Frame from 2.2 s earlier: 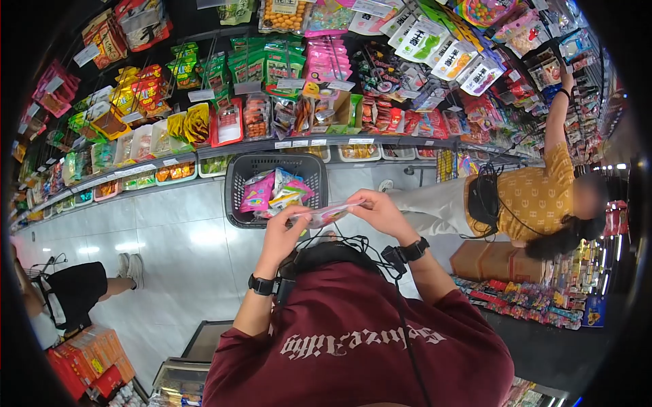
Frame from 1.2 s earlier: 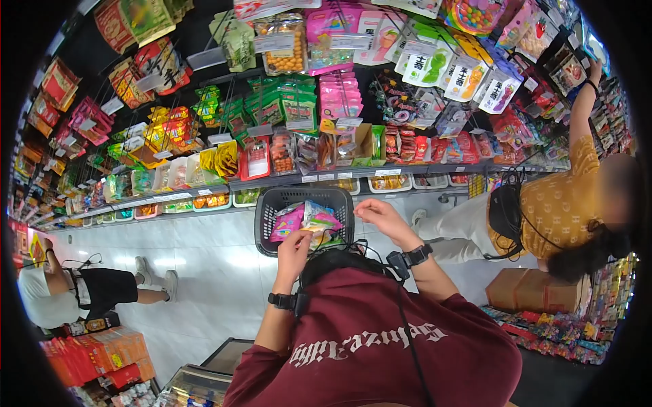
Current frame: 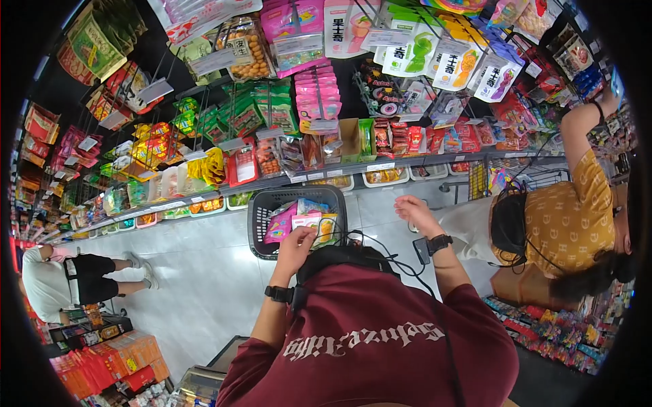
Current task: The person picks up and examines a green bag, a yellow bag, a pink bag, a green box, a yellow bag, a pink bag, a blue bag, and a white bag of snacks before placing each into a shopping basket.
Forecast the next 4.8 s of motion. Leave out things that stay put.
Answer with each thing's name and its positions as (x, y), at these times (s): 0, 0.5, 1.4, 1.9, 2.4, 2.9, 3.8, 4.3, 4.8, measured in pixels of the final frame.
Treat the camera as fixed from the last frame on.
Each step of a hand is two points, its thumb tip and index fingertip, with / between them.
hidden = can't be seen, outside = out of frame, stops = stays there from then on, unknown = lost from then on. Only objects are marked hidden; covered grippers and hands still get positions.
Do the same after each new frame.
pink egg gummy bag: (319, 107) (319, 107) (323, 128) (322, 169) (332, 212) (343, 230) (345, 280) (328, 277) (306, 276)
left hand: (312, 236)/(313, 232) (303, 177)/(300, 167) (305, 122)/(304, 126) (304, 160)/(308, 166) (310, 224)/(309, 216) (328, 256)/(327, 246) (357, 312)/(354, 308) (326, 311)/(324, 306) (275, 309)/(272, 299)
right hand: (399, 203)/(396, 202) (362, 153)/(359, 153) (344, 116)/(343, 118) (341, 149)/(342, 153) (349, 196)/(348, 198) (371, 232)/(370, 220) (388, 287)/(385, 278) (361, 291)/(360, 281) (309, 295)/(306, 292)

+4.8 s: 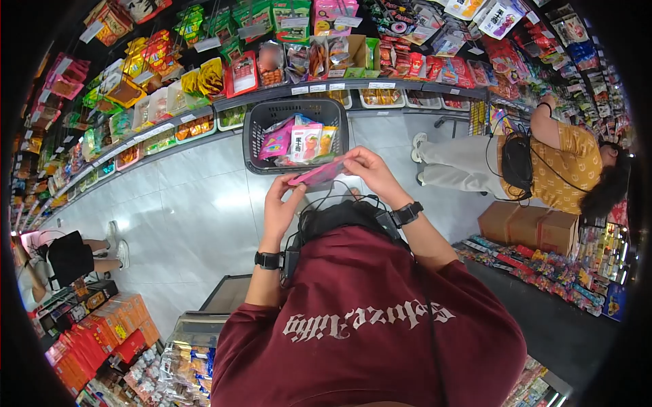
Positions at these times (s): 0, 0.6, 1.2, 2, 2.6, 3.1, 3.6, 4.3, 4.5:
pink egg gummy bag: (318, 175) (307, 173) (303, 148) (290, 138) (321, 141) stops
left hand: (304, 187)/(298, 177) (287, 173)/(291, 173) (324, 107)/(330, 114) (312, 117)/(312, 117) (289, 130)/(292, 129) (279, 137)/(282, 135) (312, 147)/(314, 145) (370, 139)/(368, 138) (359, 124)/(358, 124)
right hand: (348, 162)/(343, 160) (333, 149)/(326, 150) (368, 94)/(366, 101) (348, 83)/(342, 85) (344, 98)/(340, 101) (361, 129)/(356, 128) (375, 127)/(370, 128) (398, 121)/(393, 121) (394, 105)/(388, 105)

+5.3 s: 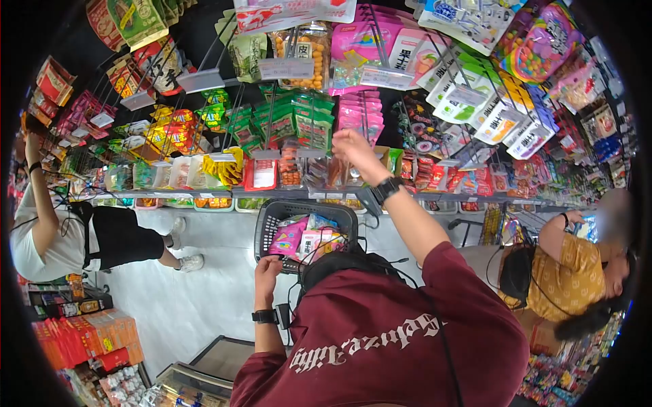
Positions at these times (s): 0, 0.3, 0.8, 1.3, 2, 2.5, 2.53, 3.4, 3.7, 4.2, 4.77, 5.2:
green seaweed bag: (314, 128) (313, 125) (311, 147) (314, 169) (322, 226) (320, 281) (320, 282) (303, 295) (286, 291) (284, 292) (290, 284) (301, 258)
left hand: (276, 260)/(277, 257) (307, 237)/(307, 235) (297, 252)/(299, 251) (287, 258)/(289, 255) (278, 287)/(278, 281) (299, 311)/(297, 306) (299, 315)/(297, 311) (280, 373)/(281, 360) (248, 356)/(252, 346) (230, 350)/(235, 339) (241, 336)/(248, 330) (272, 314)/(270, 298)
right hand: (334, 141)/(334, 137) (323, 125)/(319, 121) (330, 151)/(326, 144) (327, 158)/(323, 161) (324, 239)/(320, 240) (340, 320)/(337, 315) (341, 325)/(340, 318) (303, 361)/(305, 348) (275, 359)/(284, 344) (253, 352)/(260, 338) (269, 342)/(278, 328) (315, 314)/(321, 297)

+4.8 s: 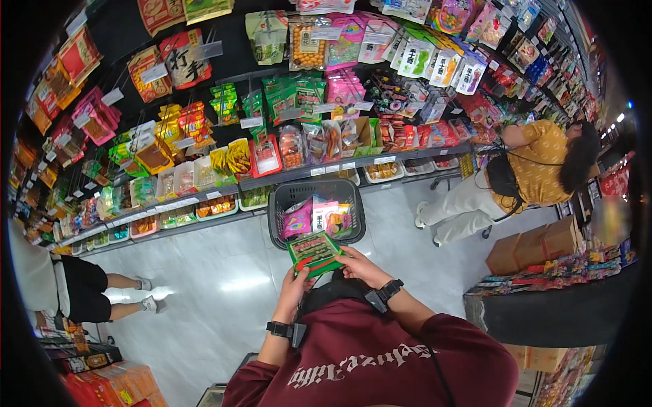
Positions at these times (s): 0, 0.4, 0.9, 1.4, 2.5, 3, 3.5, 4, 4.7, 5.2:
green seaweed bag: (316, 253) (346, 213) (335, 212) stops
clear bag of coated peanuts: (308, 45) (308, 45) (308, 45) (308, 45) (308, 45) (308, 45) (308, 45) (308, 45) (308, 45) (317, 55)
left hand: (305, 267)/(307, 266) (333, 225)/(323, 220) (366, 228)/(363, 226) (368, 226)/(365, 224) (370, 232)/(362, 235) (403, 244)/(401, 240) (394, 217)/(393, 214) (344, 203)/(344, 202) (313, 79)/(308, 77) (315, 55)/(305, 56)
right hand: (337, 257)/(337, 250) (371, 211)/(366, 206) (384, 202)/(377, 203) (386, 201)/(380, 202) (383, 210)/(378, 212) (411, 207)/(406, 209) (411, 186)/(406, 188) (367, 179)/(362, 182) (344, 81)/(341, 80) (331, 57)/(326, 59)

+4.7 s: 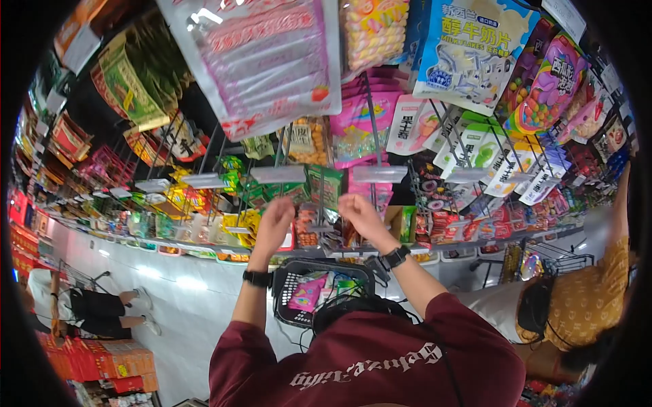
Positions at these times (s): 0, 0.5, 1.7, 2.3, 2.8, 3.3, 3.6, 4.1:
clear bag of coated peanuts: (307, 141) (311, 159) (330, 331) (350, 372) (336, 381) (314, 368) (307, 361) (319, 332)
left hand: (292, 210)/(290, 200) (301, 166)/(294, 160) (295, 331)/(301, 327) (330, 386)/(332, 379) (318, 401)/(320, 395) (281, 390)/(285, 385) (270, 379)/(276, 375) (294, 348)/(298, 344)
right hand: (341, 209)/(340, 202) (322, 174)/(320, 169) (344, 341)/(340, 340) (371, 393)/(370, 386) (356, 403)/(352, 403) (317, 389)/(317, 387) (304, 380)/(305, 377) (329, 342)/(327, 339)

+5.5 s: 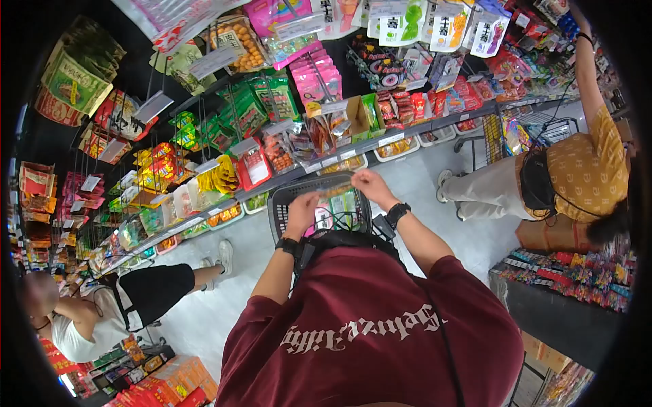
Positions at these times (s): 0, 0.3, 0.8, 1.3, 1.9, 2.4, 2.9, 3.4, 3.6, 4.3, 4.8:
clear bag of coated peanuts: (334, 189) (344, 206) (346, 217) (346, 217) (346, 217) (346, 217) (346, 217) (346, 217) (346, 217) hidden hidden
left hand: (317, 198)/(319, 195) (312, 212)/(314, 209) (282, 251)/(286, 248) (295, 273)/(298, 269) (349, 284)/(349, 281) (355, 264)/(354, 260) (328, 265)/(328, 262) (311, 271)/(311, 268) (310, 246)/(311, 243) (280, 65)/(266, 60) (279, 65)/(279, 69)
right hand: (352, 182)/(352, 180) (348, 202)/(348, 201) (371, 230)/(370, 225) (380, 239)/(378, 232) (434, 250)/(429, 247) (435, 245)/(430, 242) (402, 228)/(399, 225) (374, 205)/(371, 204) (363, 177)/(360, 177) (319, 55)/(317, 48) (328, 53)/(329, 43)

